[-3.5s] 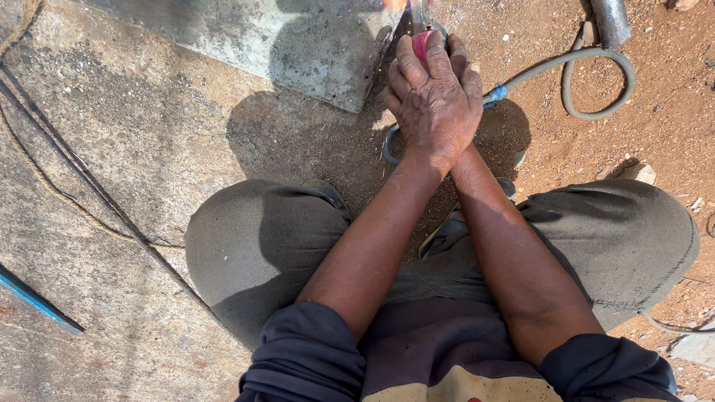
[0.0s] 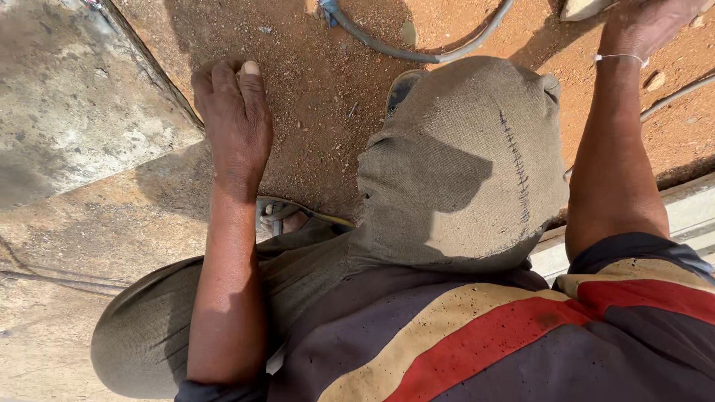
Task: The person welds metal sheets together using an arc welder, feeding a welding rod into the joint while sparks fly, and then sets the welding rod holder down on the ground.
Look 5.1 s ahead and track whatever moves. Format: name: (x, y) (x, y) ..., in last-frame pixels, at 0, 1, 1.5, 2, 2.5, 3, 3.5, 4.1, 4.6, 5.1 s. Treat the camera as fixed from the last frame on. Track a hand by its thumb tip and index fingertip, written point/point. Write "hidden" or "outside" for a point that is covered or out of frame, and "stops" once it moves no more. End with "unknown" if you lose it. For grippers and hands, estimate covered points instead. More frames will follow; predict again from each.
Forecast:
red electrode holder: hidden outside (544, 9) (554, 196) (436, 154) (426, 135) (471, 140) (457, 152) (471, 160) (392, 115)
grey welding rod: hidden (349, 57) (257, 138) (169, 215) (85, 288) (32, 316) (138, 223) (208, 209) (222, 189) hidden
left hand: (252, 67)/(245, 65) (240, 59)/(201, 46) unknown

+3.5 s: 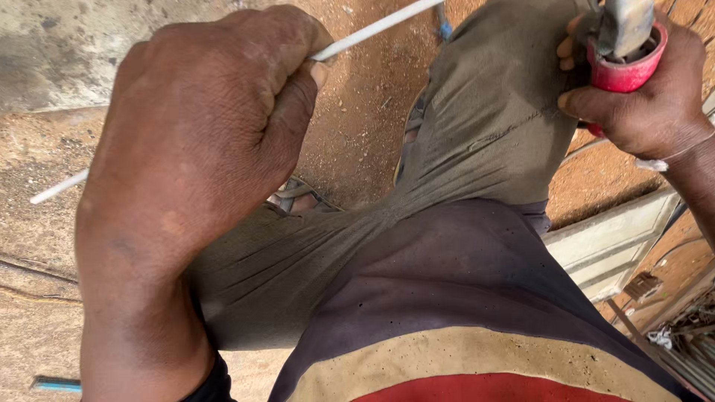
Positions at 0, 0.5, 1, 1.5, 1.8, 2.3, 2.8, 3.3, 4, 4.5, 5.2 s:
red electrode holder: (626, 60) (598, 79) (624, 80) (558, 21) outside outside outside outside outside outside (565, 58)
grey welding rod: (317, 56) (370, 78) (412, 42) hidden hidden hidden hidden hidden hidden hidden hidden
left hand: (305, 74)/(307, 56) (365, 96)/(365, 69) (364, 41)/(371, 18) outside outside outside outside outside outside (449, 25)/outside (481, 62)/(449, 21)
right hand: (559, 107)/(571, 54) (543, 110)/(560, 75) (520, 96)/(545, 43) outside outside outside outside outside outside (452, 41)/outside (510, 49)/(519, 8)

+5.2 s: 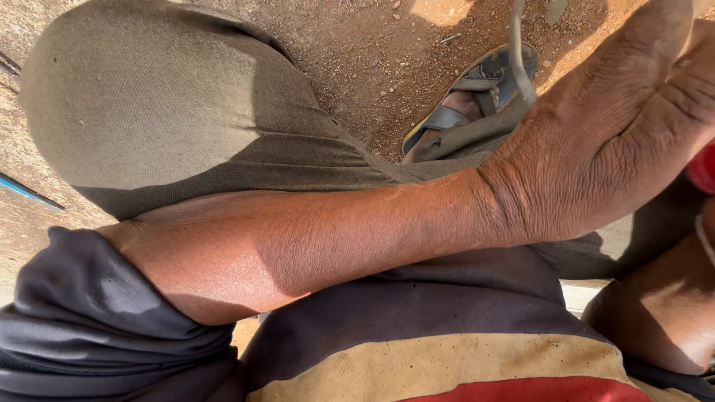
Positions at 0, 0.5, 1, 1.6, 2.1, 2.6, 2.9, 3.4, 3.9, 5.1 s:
red electrode holder: (704, 168) hidden hidden outside outside outside outside outside outside outside
left hand: (701, 123)/(684, 30) (570, 92)/(571, 23) (470, 97)/(493, 36) (468, 53)/(471, 13) (474, 59)/(479, 22) (475, 51)/(476, 6) (473, 55)/(483, 4) (463, 67)/(484, 12) (461, 69)/(486, 17) (461, 75)/(482, 17)

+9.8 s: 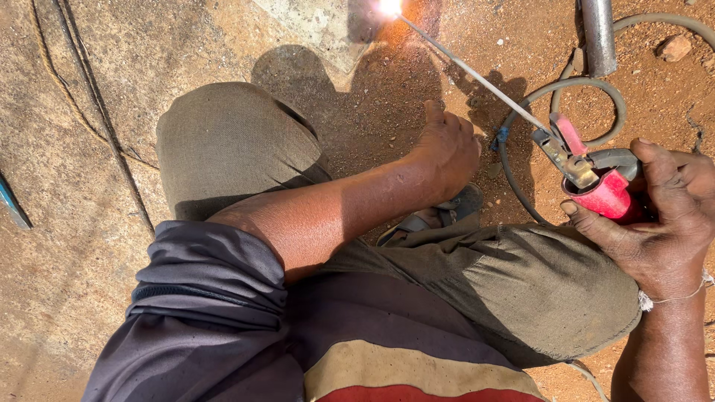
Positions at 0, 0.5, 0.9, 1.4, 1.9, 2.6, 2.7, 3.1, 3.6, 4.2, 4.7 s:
red electrode holder: (598, 193) (598, 193) (601, 193) (594, 189) (595, 189) (594, 186) (592, 183) (593, 180) stops
right hand: (572, 206)/(631, 141) (575, 203)/(634, 136) (573, 203)/(641, 135) (570, 200)/(633, 134) (571, 201)/(630, 132) (569, 199)/(629, 131) (567, 196)/(627, 131) (567, 193)/(631, 124) (565, 190)/(624, 118) stops

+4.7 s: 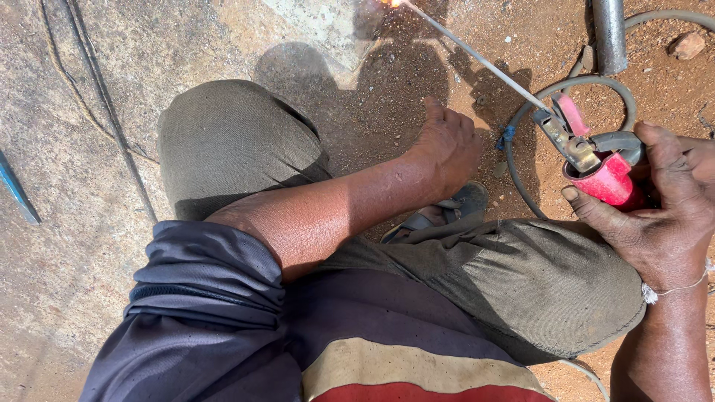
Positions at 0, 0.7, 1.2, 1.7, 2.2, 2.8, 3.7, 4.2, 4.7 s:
red electrode holder: (599, 178) (599, 177) (603, 178) (625, 172) (620, 172) (615, 173) (605, 183) (608, 182) (658, 161)
grey welding rod: (478, 56) (478, 55) (481, 53) (534, 51) hidden hidden (485, 60) (488, 57) hidden
right hand: (571, 189)/(634, 119) (570, 187)/(631, 122) (571, 187)/(635, 121) (589, 187)/(640, 133) (597, 187)/(597, 159) (582, 188)/(583, 157) (574, 202)/(645, 141) (574, 200)/(650, 136) (613, 186)/(638, 167)

